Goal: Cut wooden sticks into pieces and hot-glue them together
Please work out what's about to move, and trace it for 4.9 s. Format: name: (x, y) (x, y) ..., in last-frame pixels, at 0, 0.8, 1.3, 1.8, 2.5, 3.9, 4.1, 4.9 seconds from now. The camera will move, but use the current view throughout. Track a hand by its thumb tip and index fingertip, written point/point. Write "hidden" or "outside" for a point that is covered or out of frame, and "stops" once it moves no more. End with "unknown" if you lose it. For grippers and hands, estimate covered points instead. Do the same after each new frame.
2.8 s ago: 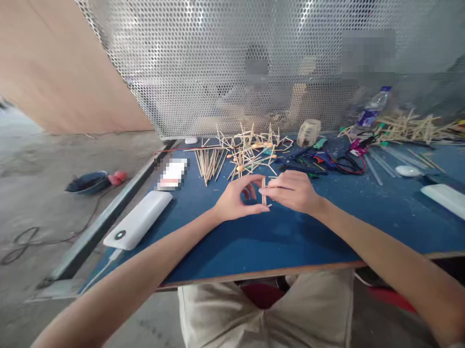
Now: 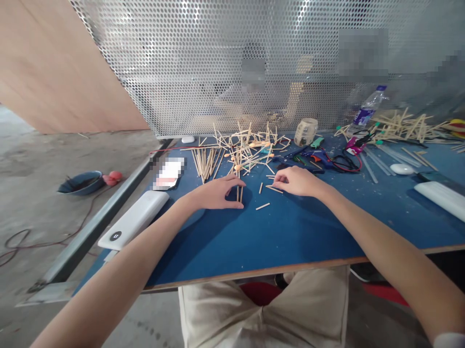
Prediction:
short wooden stick: (275, 189) (268, 197) (263, 193) (255, 184) (254, 189) (245, 192) (246, 194) (242, 197)
short wooden stick: hidden hidden hidden (257, 180) (256, 188) (247, 192) (249, 194) (251, 196)
short wooden stick: (262, 206) (262, 206) (262, 206) (262, 206) (262, 206) (259, 208) (263, 205) (262, 189)
left hand: (243, 208)/(248, 188) (246, 205)/(249, 184) (257, 194)/(257, 188) (260, 196)/(258, 170) (256, 183)/(254, 176) (246, 201)/(252, 181) (248, 204)/(254, 183) (249, 206)/(252, 182)
right hand: (275, 185)/(277, 186) (277, 199)/(279, 201) (270, 199)/(271, 201) (256, 187)/(256, 191) (254, 193)/(255, 195) (262, 207)/(263, 208) (264, 201)/(266, 203) (264, 187)/(261, 190)

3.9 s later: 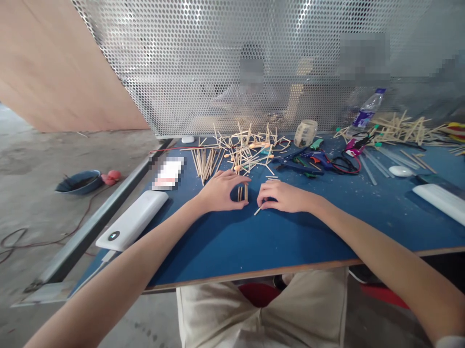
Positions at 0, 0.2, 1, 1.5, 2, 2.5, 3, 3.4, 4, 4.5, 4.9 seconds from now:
short wooden stick: (259, 209) (262, 206) (261, 190) (266, 197) stops
pair of short wooden sticks: (272, 178) (272, 178) (272, 178) (272, 178) (272, 178) (272, 178) (273, 186) (272, 191) stops
left hand: (246, 202)/(252, 182) (247, 205)/(254, 184) (248, 207)/(252, 183) (245, 207)/(246, 186) (244, 207)/(245, 188) (243, 209)/(242, 189) (242, 210)/(239, 191) (248, 207)/(247, 181) (260, 212)/(260, 191) stops
right hand: (262, 208)/(262, 209) (264, 202)/(266, 204) (264, 188)/(261, 191) (267, 200)/(265, 201) (262, 204)/(262, 198) (275, 177)/(272, 177) (273, 189)/(281, 192) (274, 195)/(273, 187) (280, 202)/(271, 187) (275, 200)/(267, 187) (274, 199)/(266, 188)

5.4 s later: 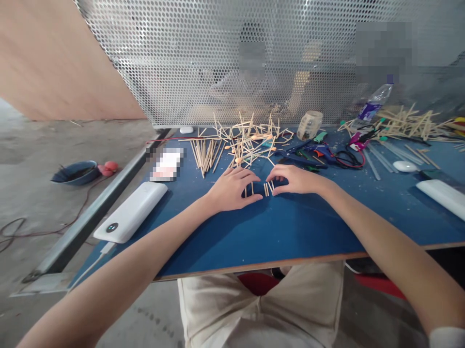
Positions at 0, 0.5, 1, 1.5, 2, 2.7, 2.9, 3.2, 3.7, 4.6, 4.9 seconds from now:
long wooden stick: hidden hidden hidden hidden hidden hidden hidden (226, 156) (253, 176) (252, 171) (255, 176)
left hand: (262, 196)/(262, 183) (264, 199)/(263, 190) (264, 198)/(266, 193) (262, 200)/(265, 194) (222, 162)/(220, 162) (213, 166)/(207, 169) (211, 163)/(210, 169) (223, 160)/(223, 169) (240, 178)/(237, 184) (235, 174)/(234, 178) (242, 178)/(245, 179)
right hand: (274, 196)/(267, 184) (270, 199)/(264, 185) (268, 198)/(262, 185) (267, 195)/(261, 187) (271, 179)/(269, 179) (270, 179)/(268, 182) (269, 178)/(267, 178) (270, 174)/(265, 162) (270, 175)/(262, 174) (271, 172)/(267, 176) (268, 177)/(262, 178)

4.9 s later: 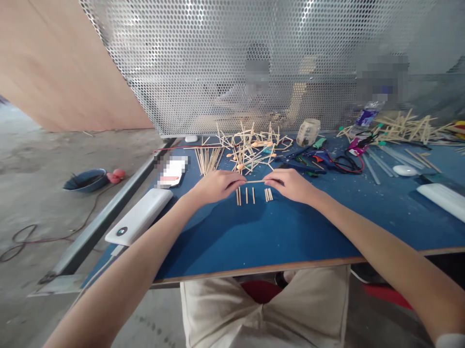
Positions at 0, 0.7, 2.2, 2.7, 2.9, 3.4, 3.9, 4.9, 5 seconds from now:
short wooden stick: (246, 195) (246, 195) (246, 195) (246, 195) (246, 195) (246, 195) (248, 195) (260, 182) (259, 182)
long wooden stick: (254, 182) (256, 183) hidden hidden hidden (188, 165) stops
long wooden stick: hidden hidden hidden hidden hidden (249, 193) (261, 167) (278, 150) (273, 154)
right hand: (267, 183)/(262, 183) (265, 185)/(260, 187) (270, 188)/(265, 190) (269, 188)/(266, 190) (270, 188)/(266, 190) (269, 185)/(260, 174) (275, 175)/(269, 175) (265, 182)/(256, 179) (262, 186)/(254, 183)

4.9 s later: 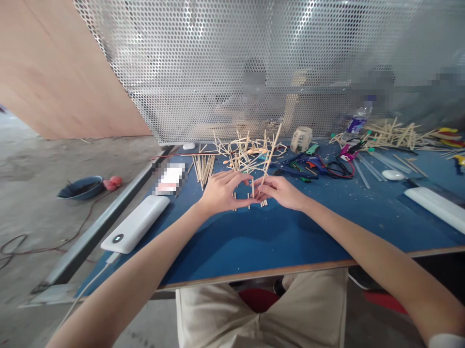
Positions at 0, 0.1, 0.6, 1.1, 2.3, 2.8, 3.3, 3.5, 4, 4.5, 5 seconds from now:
long wooden stick: (270, 158) (266, 162) (264, 159) (244, 154) (259, 159) (270, 168) (253, 154) (253, 155) (248, 152) stops
dark blue cutting pliers: (293, 171) (293, 171) (293, 171) (293, 171) (293, 171) (293, 171) (293, 171) (293, 171) (293, 171) (287, 172) (293, 181)
left hand: (255, 201)/(253, 181) (254, 201)/(253, 182) (255, 188)/(256, 177) (251, 179)/(252, 178) (258, 185)/(260, 184) (262, 193)/(264, 192) (248, 180)/(250, 180) stops
right hand: (258, 188)/(250, 185) (256, 192)/(249, 189) (254, 195)/(250, 196) (257, 188)/(254, 189) (263, 182)/(257, 173) (259, 187)/(259, 189) (281, 180)/(287, 160) (288, 184)/(290, 159) (300, 174)/(290, 155) (304, 183)/(292, 162) (310, 189)/(306, 178)

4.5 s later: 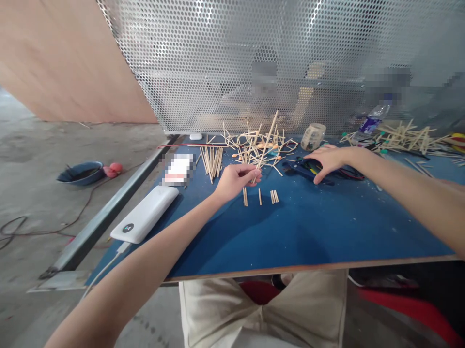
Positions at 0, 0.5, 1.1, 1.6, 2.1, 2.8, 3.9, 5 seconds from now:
long wooden stick: (267, 144) (268, 143) (270, 140) (269, 144) (256, 177) (255, 177) stops
dark blue cutting pliers: (302, 169) (310, 179) (290, 155) (284, 175) (281, 176) (280, 178) (278, 180) (286, 164)
left hand: (260, 173)/(261, 173) (261, 173)/(262, 173) (258, 170)/(260, 170) (261, 173)/(261, 174) (263, 175)/(261, 179) (262, 177)/(260, 180) (261, 178)/(258, 183) (259, 171)/(257, 175)
right hand: (316, 181)/(303, 159) (322, 188)/(318, 176) (289, 175)/(288, 170) (289, 189)/(281, 185) (287, 191)/(278, 187) (288, 193)/(281, 191) (276, 192)/(288, 197) (281, 182)/(291, 189)

